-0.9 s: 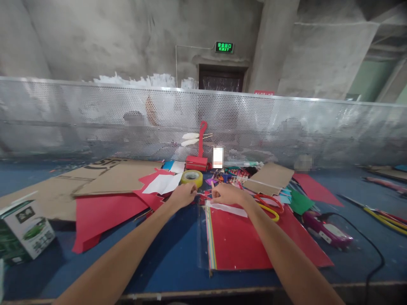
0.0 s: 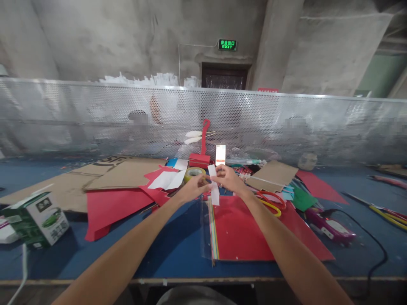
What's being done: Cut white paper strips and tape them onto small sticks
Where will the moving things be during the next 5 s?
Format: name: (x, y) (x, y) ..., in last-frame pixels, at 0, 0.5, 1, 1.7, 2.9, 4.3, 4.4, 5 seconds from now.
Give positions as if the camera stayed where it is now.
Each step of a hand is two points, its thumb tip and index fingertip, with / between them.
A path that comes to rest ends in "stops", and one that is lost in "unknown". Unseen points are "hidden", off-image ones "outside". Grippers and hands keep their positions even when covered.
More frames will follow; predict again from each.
white paper strip: (214, 185) (208, 184) (204, 184) (204, 188) (205, 188) (207, 186) (208, 186) (210, 188)
left hand: (211, 186)/(211, 180) (209, 181)/(206, 180) stops
right hand: (211, 178)/(215, 174) (210, 178)/(211, 174) (210, 176)/(210, 177) stops

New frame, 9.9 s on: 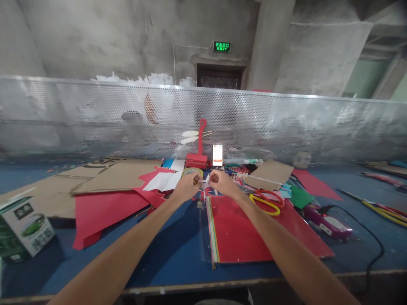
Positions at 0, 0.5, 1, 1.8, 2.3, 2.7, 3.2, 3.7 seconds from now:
white paper strip: (204, 184) (194, 173) (188, 168) (199, 179) (211, 175) (213, 178) (220, 175) (217, 179)
white paper strip: hidden (213, 176) (229, 166) (227, 199) stops
left hand: (200, 183)/(200, 182) (186, 171)/(188, 169) (190, 166)/(191, 170) (200, 175)/(199, 176) (199, 190)/(205, 186) (196, 201)/(198, 203) (193, 177)/(191, 181) (189, 176)/(195, 174)
right hand: (210, 183)/(211, 182) (223, 175)/(222, 172) (226, 160)/(225, 163) (213, 183)/(212, 182) (212, 176)/(212, 177) (214, 176)/(215, 177) (218, 170)/(219, 172) (216, 174)/(217, 175)

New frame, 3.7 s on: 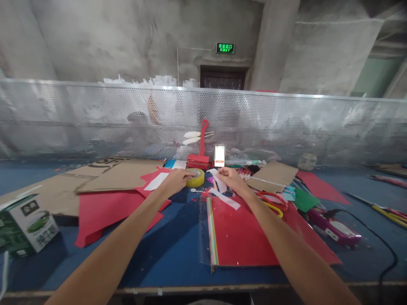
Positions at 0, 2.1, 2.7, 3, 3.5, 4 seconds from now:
white paper strip: (218, 180) (217, 182) (208, 192) (205, 191) (205, 189) (201, 192)
left hand: (190, 176)/(197, 175) (194, 166)/(196, 166) (204, 190)/(206, 186) (201, 189)/(200, 192) (205, 190)/(203, 192) (204, 194)/(203, 195)
right hand: (217, 175)/(218, 176) (215, 177)/(215, 179) (207, 190)/(205, 189) (208, 189)/(206, 187) (209, 194)/(203, 189) (208, 187)/(206, 188)

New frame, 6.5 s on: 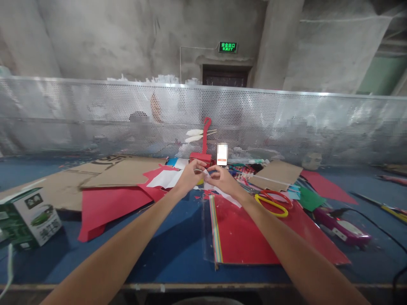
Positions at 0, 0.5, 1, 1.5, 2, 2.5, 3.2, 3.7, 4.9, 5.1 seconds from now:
white paper strip: (206, 173) (207, 178) (208, 181) (209, 181) (209, 182) (209, 181) (208, 185) (209, 183) (206, 181) (207, 179)
left hand: (206, 175)/(205, 166) (204, 179)/(209, 174) (206, 180)/(207, 181) (205, 179)/(202, 184) (206, 180)/(202, 183) (205, 179)/(202, 183) (205, 183)/(204, 185) (205, 186)/(205, 187) (208, 181)/(205, 184) (208, 179)/(205, 184)
right hand: (205, 180)/(207, 173) (206, 183)/(207, 174) (209, 181)/(209, 173) (210, 184)/(209, 179) (213, 177)/(208, 180) (209, 182)/(209, 181) (210, 184)/(210, 185) (209, 187)/(205, 184) (208, 180)/(206, 181) (207, 179)/(207, 179)

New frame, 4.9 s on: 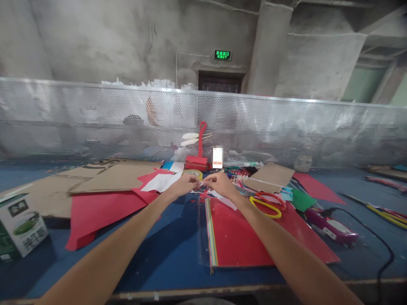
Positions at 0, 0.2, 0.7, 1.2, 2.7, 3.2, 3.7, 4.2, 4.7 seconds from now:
right hand: (203, 183)/(202, 184) (203, 182)/(203, 182) (204, 178)/(208, 187) (203, 184)/(203, 183) (204, 185)/(203, 185) (204, 184)/(205, 190) (206, 176)/(212, 187) (203, 185)/(204, 185) (207, 180)/(203, 182)

